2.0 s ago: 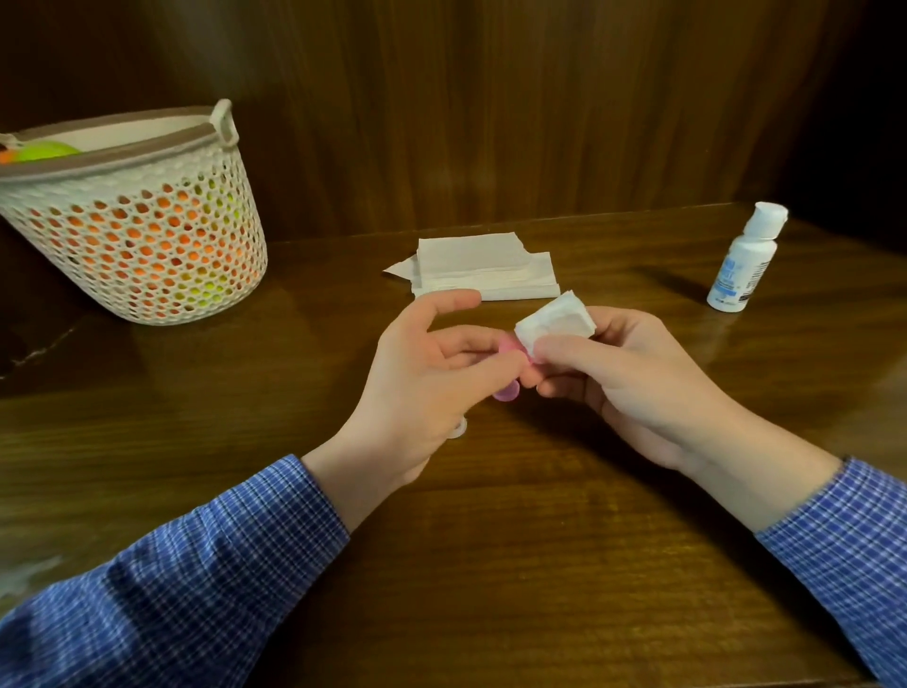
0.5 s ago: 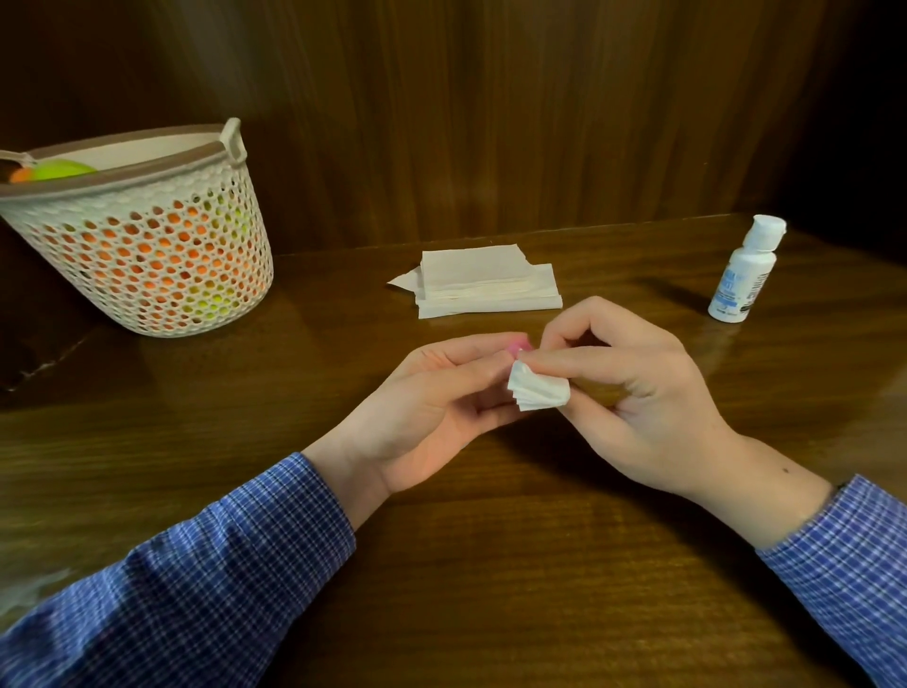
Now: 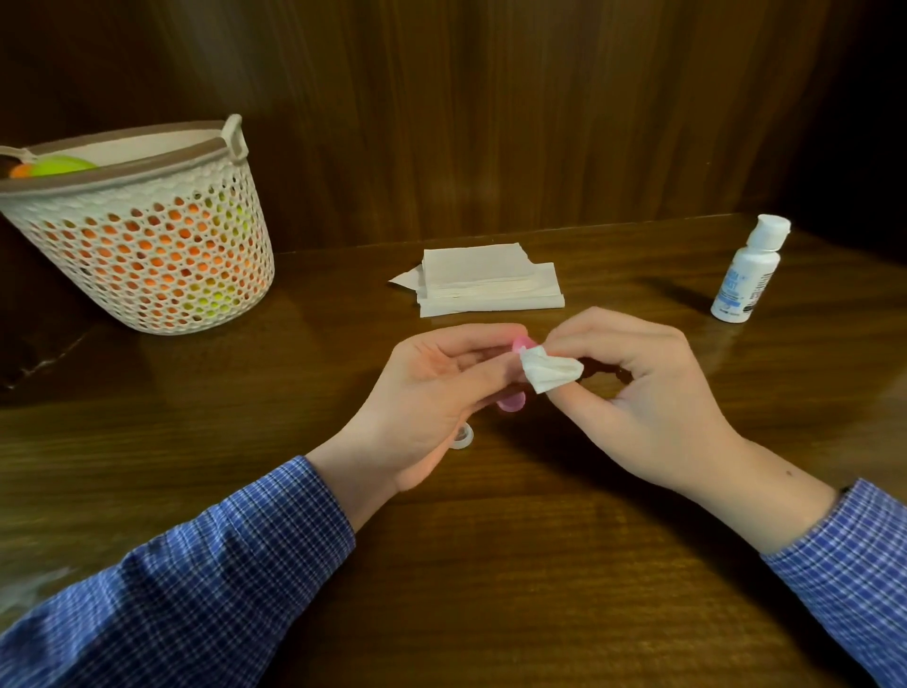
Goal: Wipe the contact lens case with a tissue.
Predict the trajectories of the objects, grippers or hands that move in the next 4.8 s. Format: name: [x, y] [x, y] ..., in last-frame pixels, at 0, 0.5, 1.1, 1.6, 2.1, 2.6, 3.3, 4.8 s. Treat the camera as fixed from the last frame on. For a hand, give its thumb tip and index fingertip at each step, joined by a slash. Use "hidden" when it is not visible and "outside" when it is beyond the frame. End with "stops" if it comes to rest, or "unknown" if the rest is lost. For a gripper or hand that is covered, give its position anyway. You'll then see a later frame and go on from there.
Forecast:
folded white tissue: [548, 369] [563, 336] [561, 350] [561, 359] [563, 352] [553, 327] [561, 355] [621, 289]
pink lens case cap: [522, 345] [527, 358] [522, 355] [524, 365] [522, 364] [523, 342] [533, 365] [580, 394]
left hand: [515, 362]/[529, 336] [520, 371]/[530, 330] [509, 362]/[529, 345] [515, 352]/[544, 364] [513, 351]/[542, 361] [515, 365]/[519, 325] [529, 386]/[536, 346] [526, 405]/[520, 364]
right hand: [530, 372]/[515, 356] [530, 358]/[523, 381] [527, 369]/[515, 370] [530, 370]/[520, 366] [528, 368]/[519, 368] [545, 339]/[517, 342] [539, 381]/[527, 384] [608, 302]/[609, 300]

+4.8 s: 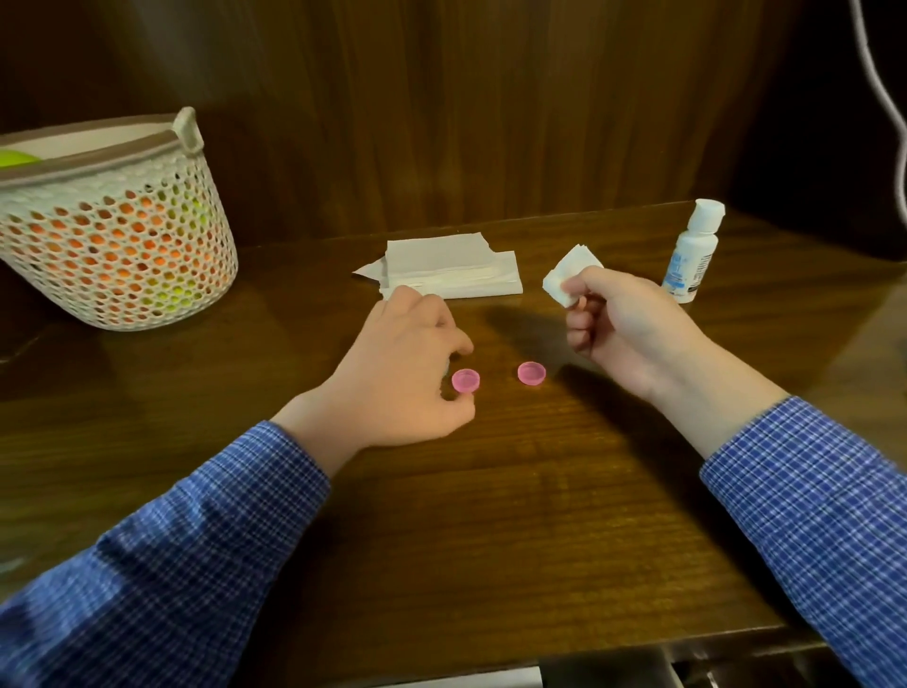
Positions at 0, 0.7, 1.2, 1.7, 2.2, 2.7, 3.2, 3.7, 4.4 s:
folded white tissue: [570, 272] [501, 339] [506, 328] [511, 324] [496, 394] [502, 324] [497, 345] [506, 327] [542, 287]
pink lens case cap: [466, 380] [464, 338] [471, 335] [467, 350] [462, 365] [478, 329] [467, 341] [478, 337] [480, 377]
left hand: [479, 385]/[476, 346] [478, 355]/[486, 325] [478, 361]/[478, 316] [474, 342]/[487, 337] [471, 346]/[486, 366] [475, 349]/[485, 308] [469, 318]/[495, 340] [477, 346]/[488, 323] [495, 375]/[493, 364]
right hand: [556, 285]/[561, 284] [484, 344]/[467, 334] [483, 347]/[467, 355] [485, 347]/[469, 351] [468, 385]/[477, 383] [489, 337]/[452, 326] [482, 340]/[465, 317] [488, 355]/[468, 351] [530, 299]/[532, 300]

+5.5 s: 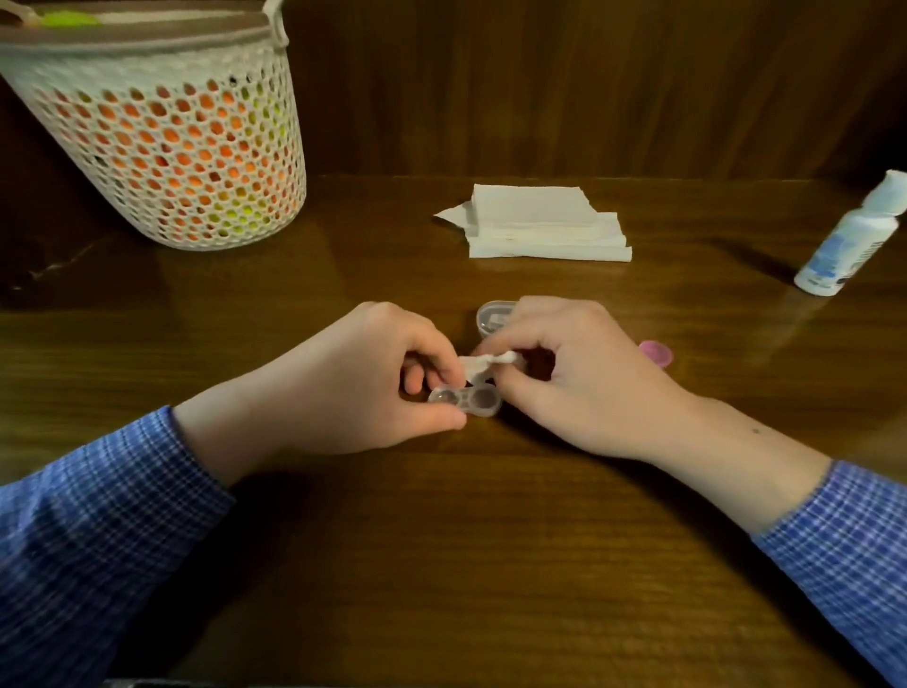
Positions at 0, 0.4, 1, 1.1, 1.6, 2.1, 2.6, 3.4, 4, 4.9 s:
folded white tissue: [485, 365] [500, 386] [521, 382] [523, 381] [522, 366] [504, 372] [515, 383] [533, 411] [507, 419] [555, 406]
clear two-well contact lens case: [466, 399] [476, 406] [479, 404] [479, 403] [474, 409] [503, 422] [506, 419] [507, 437] [505, 448] [497, 424]
left hand: [470, 415]/[479, 383] [479, 411]/[491, 345] [497, 405]/[487, 343] [498, 407]/[486, 342] [445, 413]/[487, 340] [487, 428]/[492, 365] [510, 435]/[501, 344] [497, 442]/[516, 414] [491, 445]/[510, 433] [503, 432]/[507, 406]
right hand: [485, 363]/[461, 365] [494, 396]/[471, 406] [501, 389]/[506, 415] [507, 391]/[509, 417] [514, 364]/[497, 377] [488, 376]/[482, 395] [496, 392]/[490, 410] [528, 421]/[508, 439] [501, 434]/[482, 437] [515, 408]/[513, 419]

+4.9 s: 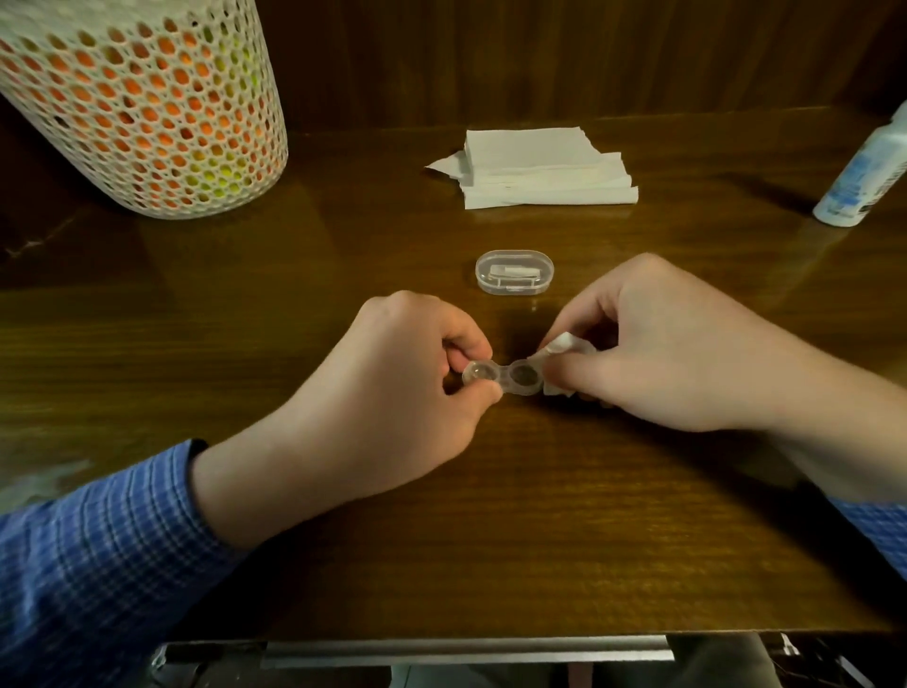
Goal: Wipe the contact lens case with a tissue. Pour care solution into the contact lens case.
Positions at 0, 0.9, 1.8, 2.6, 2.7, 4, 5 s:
folded white tissue: [564, 355] [598, 300] [553, 177] stops
clear two-well contact lens case: [503, 376] [514, 373] [562, 365] stops
white care solution bottle: [864, 172] [864, 172] [864, 172] [792, 165] [758, 190] [697, 280] [713, 178]
left hand: [510, 384]/[513, 357] [513, 385]/[519, 358] [737, 249]/[725, 210] [847, 24]/outside [811, 32]/[865, 13] [613, 170]/[645, 213] [630, 203]/[695, 225]
right hand: [522, 357]/[520, 369] [570, 288]/[565, 284] [896, 143]/outside [760, 189]/[725, 181] [737, 210]/[673, 202] [705, 237]/[632, 311] [741, 142]/[622, 183]

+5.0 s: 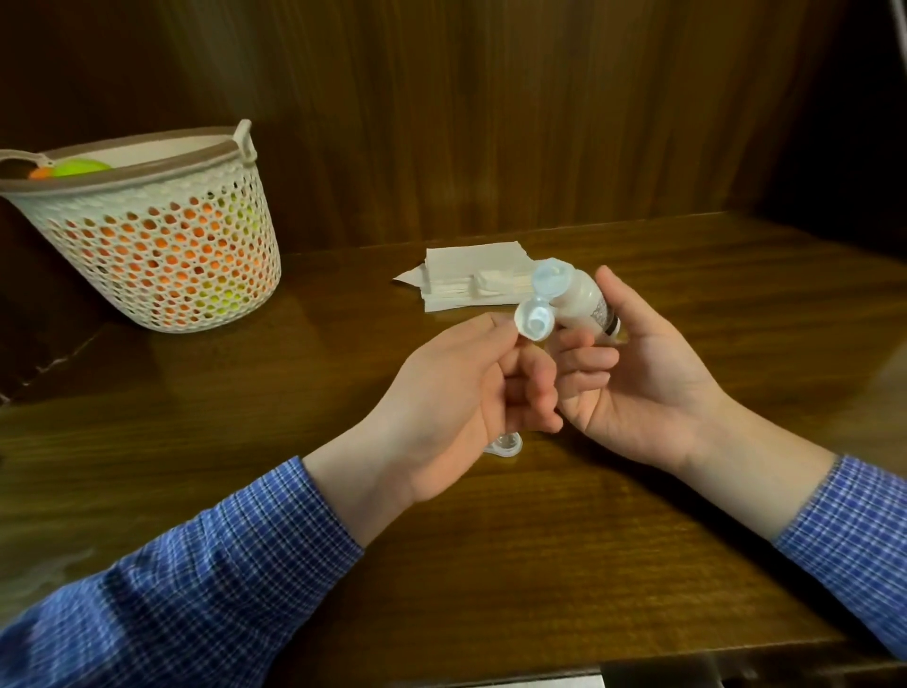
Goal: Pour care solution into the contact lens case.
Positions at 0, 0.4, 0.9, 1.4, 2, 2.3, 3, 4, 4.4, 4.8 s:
white care solution bottle: [575, 298] [589, 289] [570, 345] [554, 355] [540, 363] [535, 364] stops
left hand: [516, 320]/[557, 335] [510, 327]/[530, 352] [485, 454]/[499, 371] [489, 448]/[485, 364] [491, 451]/[487, 375] stops
right hand: [593, 273]/[524, 298] [602, 267]/[546, 288] [562, 302]/[535, 334] [533, 327]/[527, 349] [515, 346]/[509, 355] [512, 351]/[507, 348] stops

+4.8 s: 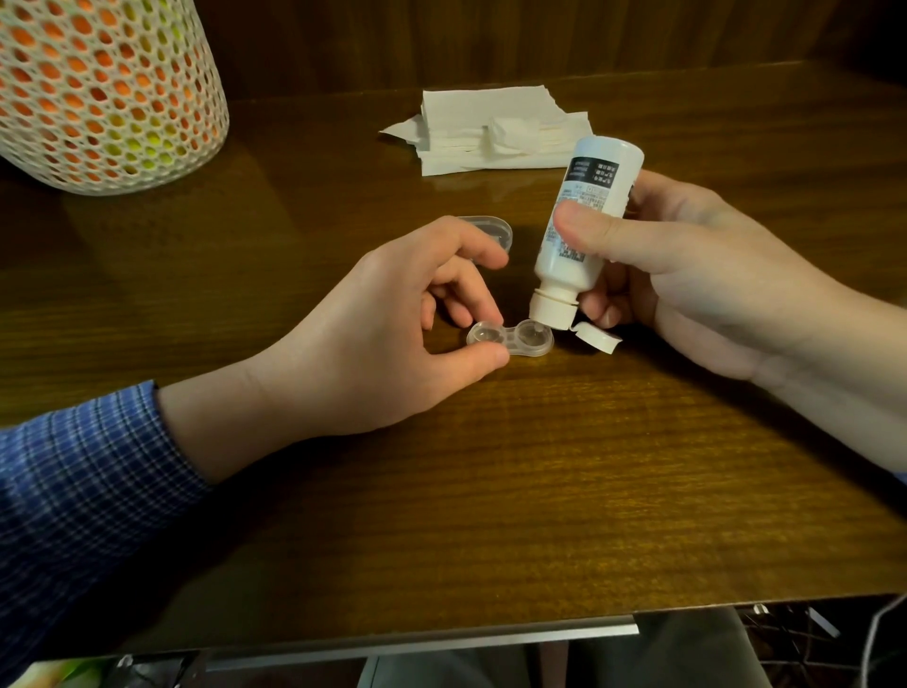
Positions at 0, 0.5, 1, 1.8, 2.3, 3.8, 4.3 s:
white care solution bottle: [585, 230] [587, 229] [584, 229] [591, 223] [607, 213] [596, 223] [597, 219]
right hand: [560, 213]/[539, 205] [564, 207]/[543, 204] [561, 205]/[540, 205] [556, 201]/[543, 214] [529, 195]/[549, 214] [534, 188]/[543, 226] [527, 189]/[541, 221]

